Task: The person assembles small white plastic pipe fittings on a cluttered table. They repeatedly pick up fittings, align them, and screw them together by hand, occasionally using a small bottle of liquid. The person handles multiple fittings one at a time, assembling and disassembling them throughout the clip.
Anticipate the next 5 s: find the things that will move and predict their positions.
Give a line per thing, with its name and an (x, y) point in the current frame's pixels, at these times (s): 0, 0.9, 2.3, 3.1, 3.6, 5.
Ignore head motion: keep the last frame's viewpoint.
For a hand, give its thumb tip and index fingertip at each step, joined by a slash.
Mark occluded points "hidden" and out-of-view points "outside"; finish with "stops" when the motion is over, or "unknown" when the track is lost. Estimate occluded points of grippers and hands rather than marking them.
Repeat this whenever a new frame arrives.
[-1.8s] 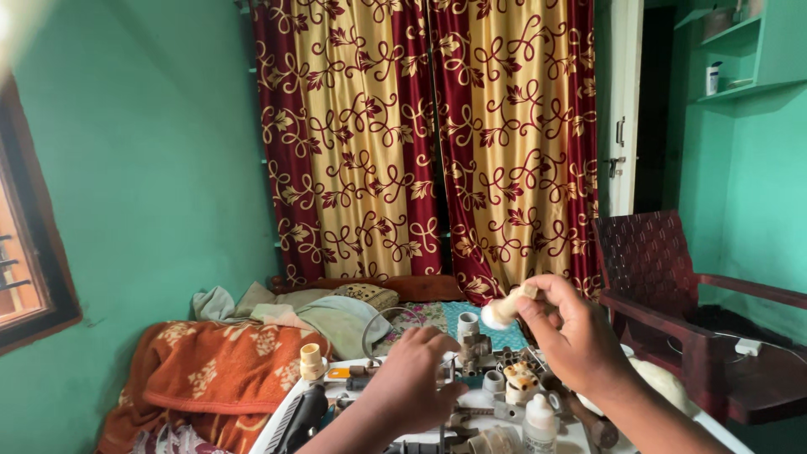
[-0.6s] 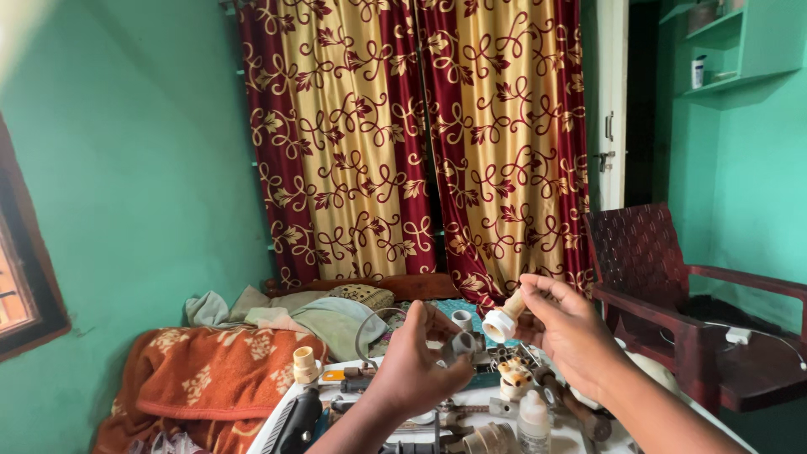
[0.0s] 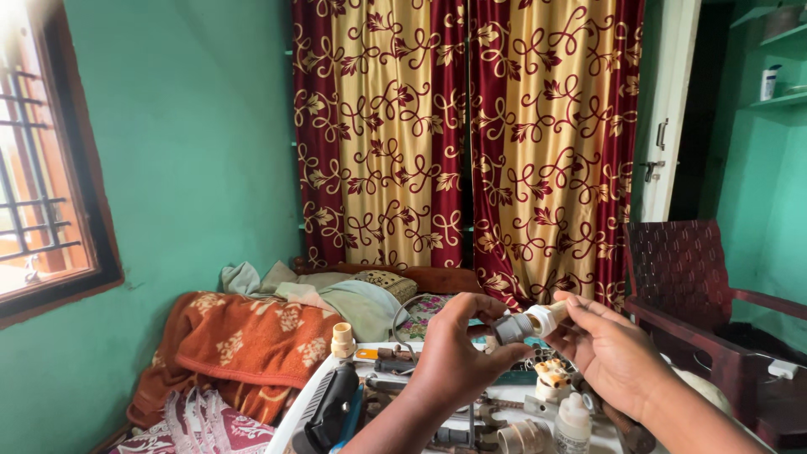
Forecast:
cream pipe with white threaded adapter: (550, 315) (536, 312) (533, 328) (531, 327) (521, 340) (516, 330)
grey plastic pipe fitting: (512, 329) (482, 312) (483, 322) (480, 327) (481, 336) (472, 332)
left hand: (528, 354)/(502, 312) (491, 320)/(480, 295) (495, 332)/(490, 308) (497, 334)/(493, 313) (511, 363)/(500, 319) (503, 352)/(491, 316)
right hand: (576, 303)/(555, 295) (565, 319)/(555, 304) (557, 317)/(556, 340) (541, 323)/(539, 327) (527, 339)/(530, 362) (539, 335)/(530, 329)

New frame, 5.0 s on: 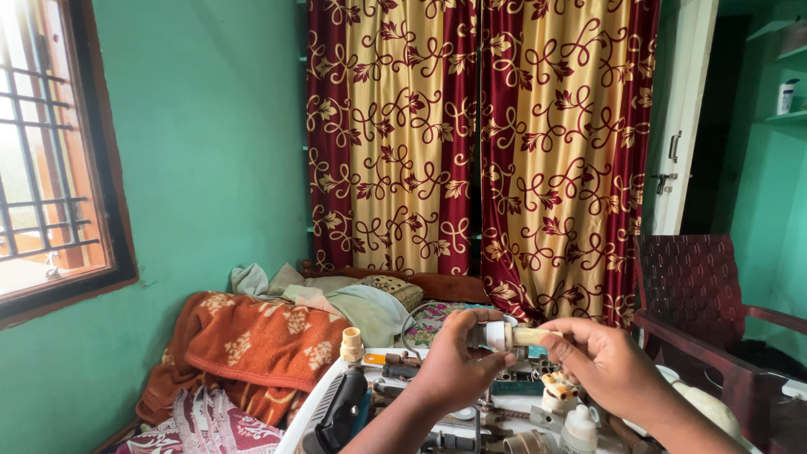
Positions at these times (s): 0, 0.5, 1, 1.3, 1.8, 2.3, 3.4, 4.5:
cream pipe with white threaded adapter: (525, 335) (522, 335) (528, 331) (553, 307) (590, 343) (576, 364) (590, 350) (558, 373)
grey plastic pipe fitting: (480, 335) (477, 334) (484, 332) (492, 328) (499, 372) (499, 375) hidden hidden
off-white reducer bushing: (559, 402) (559, 402) (559, 402) (559, 402) (559, 402) hidden (514, 368) (503, 385)
cream and orange stained plastic piece: (559, 383) (559, 383) (559, 383) (559, 383) (559, 383) (555, 378) (560, 357) hidden
left hand: (512, 357)/(500, 320) (509, 353)/(496, 321) (504, 349)/(502, 313) (500, 343)/(487, 311) (515, 400)/(507, 360) (508, 397)/(506, 351) (512, 391)/(490, 379) (507, 409)/(493, 384)
right hand: (548, 341)/(539, 335) (543, 347)/(538, 325) (562, 321)/(557, 345) (593, 301)/(574, 303) (547, 357)/(581, 342) (541, 401)/(559, 362) (549, 372)/(564, 353) (536, 395)/(539, 378)

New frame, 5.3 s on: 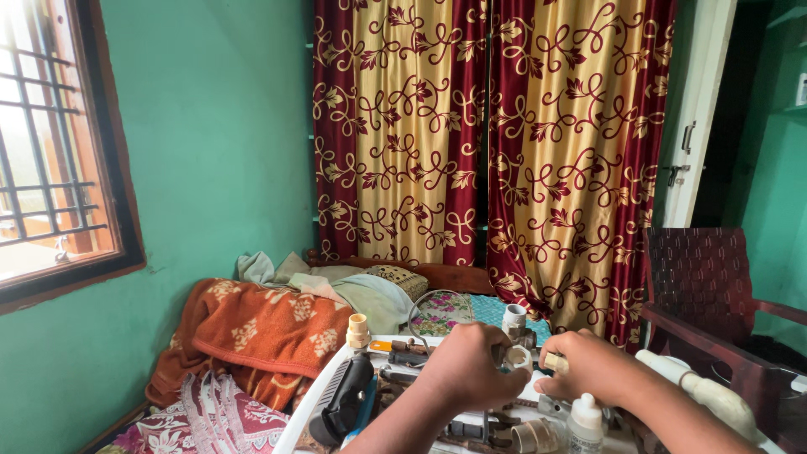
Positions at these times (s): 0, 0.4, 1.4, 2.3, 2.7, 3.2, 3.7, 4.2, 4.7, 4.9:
cream pipe with white threaded adapter: (557, 363) (602, 349) (597, 342) (588, 348) (600, 342) (598, 340) (592, 339) (588, 340) (588, 345) (599, 354)
off-white reducer bushing: (516, 359) (518, 325) (518, 316) (524, 325) (519, 328) (519, 330) (517, 333) (535, 428) (536, 448) outside
small white pipe coupling: (553, 345) (560, 328) (552, 318) (550, 330) (554, 323) (548, 321) (547, 333) (550, 346) (561, 353) (562, 340)
left hand: (523, 376)/(501, 363) (524, 330)/(509, 326) (523, 320)/(519, 323) (538, 347)/(526, 312) (534, 348)/(529, 309) (534, 350)/(521, 316) (530, 350)/(519, 319) (531, 451)/(532, 419) outside/(540, 450) (542, 439)/(531, 408)
right hand: (537, 391)/(545, 363) (563, 322)/(553, 322) (560, 331)/(549, 311) (547, 340)/(539, 320) (566, 320)/(560, 316) (562, 332)/(548, 307) (548, 344)/(542, 321) (543, 355)/(546, 341) (552, 365)/(555, 343) (557, 343)/(546, 328)

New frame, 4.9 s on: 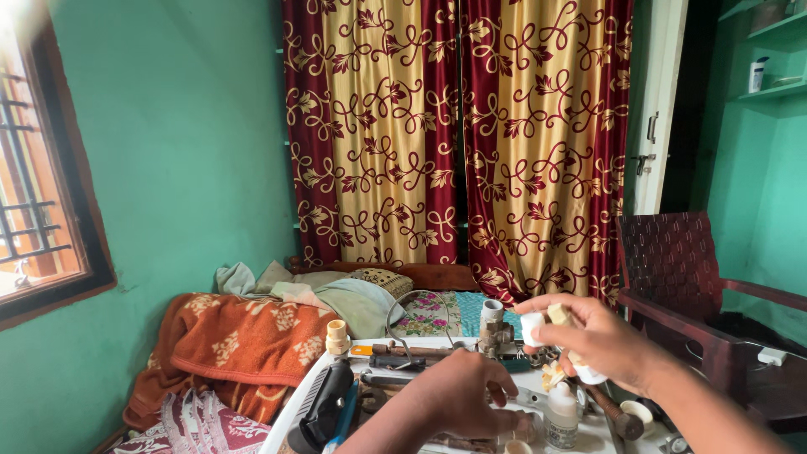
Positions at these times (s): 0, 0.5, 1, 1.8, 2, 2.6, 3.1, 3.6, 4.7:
cream pipe with white threaded adapter: (571, 340) (586, 325) (580, 325) (561, 333) (557, 335) (547, 349) (555, 350) (526, 361) hidden
small white pipe coupling: (532, 329) (535, 311) (532, 312) (535, 348) (531, 356) (524, 375) (529, 376) hidden hidden
grey-beige threaded connector: (520, 425) (515, 366) (495, 313) (499, 399) (503, 409) (500, 417) stops
small clear bottle with white cap: (562, 415) (562, 415) (562, 415) (562, 415) (562, 415) (562, 415) (562, 415) (562, 415) (532, 437)
left hand: (521, 427)/(511, 398) (510, 386)/(504, 358) (500, 324)/(493, 299) (499, 414)/(500, 385) (503, 419)/(494, 394) (508, 413)/(490, 398) (493, 368)/(479, 343) (481, 357)/(474, 335) (474, 342)/(465, 323)
right hand: (531, 332)/(521, 319) (553, 305)/(539, 300) (534, 321)/(530, 303) (534, 358)/(539, 341) (530, 363)/(540, 345) (520, 378)/(534, 365) (530, 314)/(523, 315) (510, 329)/(510, 337) (560, 448)/(518, 440)

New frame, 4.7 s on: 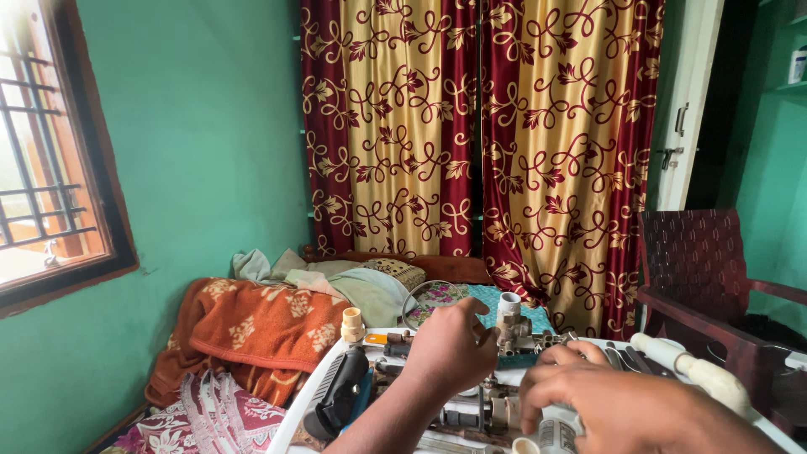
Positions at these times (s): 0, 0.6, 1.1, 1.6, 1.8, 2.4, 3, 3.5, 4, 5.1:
small clear bottle with white cap: (556, 436) (553, 423) (549, 364) (568, 357) (569, 359) (579, 357) (572, 359) (569, 378) (563, 378) (495, 322)
left hand: (492, 337)/(482, 317) (484, 332)/(476, 312) (485, 327)/(475, 311) (485, 330)/(475, 314) (485, 330)/(475, 314) (485, 331)/(476, 313) (526, 318)/(520, 314) (564, 443)/(570, 329) (575, 438)/(565, 326) (510, 348)/(495, 278)
right hand: (579, 448)/(535, 438) (569, 453)/(543, 409) (563, 380)/(532, 367) (601, 378)/(544, 349) (602, 380)/(544, 348) (615, 361)/(555, 348) (596, 347)/(552, 357) (570, 384)/(567, 388) (598, 335)/(567, 356) (564, 311)/(573, 287)

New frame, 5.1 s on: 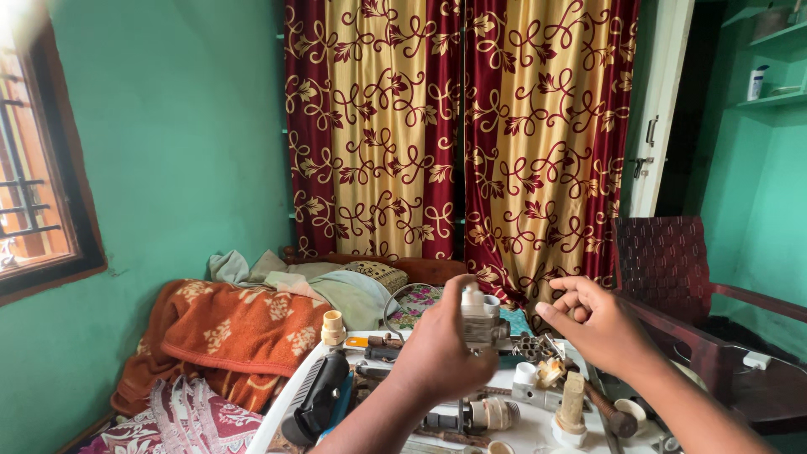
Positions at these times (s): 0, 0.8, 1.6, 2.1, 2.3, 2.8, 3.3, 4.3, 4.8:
small clear bottle with white cap: (474, 322) (455, 347) hidden hidden hidden hidden hidden hidden hidden
metal valve with white plastic fitting: (493, 323) (493, 323) (493, 323) (478, 321) (479, 322) (483, 298) (436, 311) (488, 328) (486, 328)
left hand: (489, 347)/(475, 279) (449, 365)/(443, 338) (448, 370)/(435, 351) (459, 336)/(439, 325) (461, 329)/(440, 318) (462, 321)/(438, 295) (491, 332)/(471, 288) (477, 299)/(464, 329) (470, 295)/(464, 328)
right hand: (542, 311)/(550, 287) (543, 318)/(545, 310) (538, 321)/(539, 304) (480, 313)/(487, 290) (481, 316)/(490, 297) (508, 285)/(513, 275) (505, 292)/(489, 297) (512, 306)/(511, 326) (511, 307)/(514, 328)

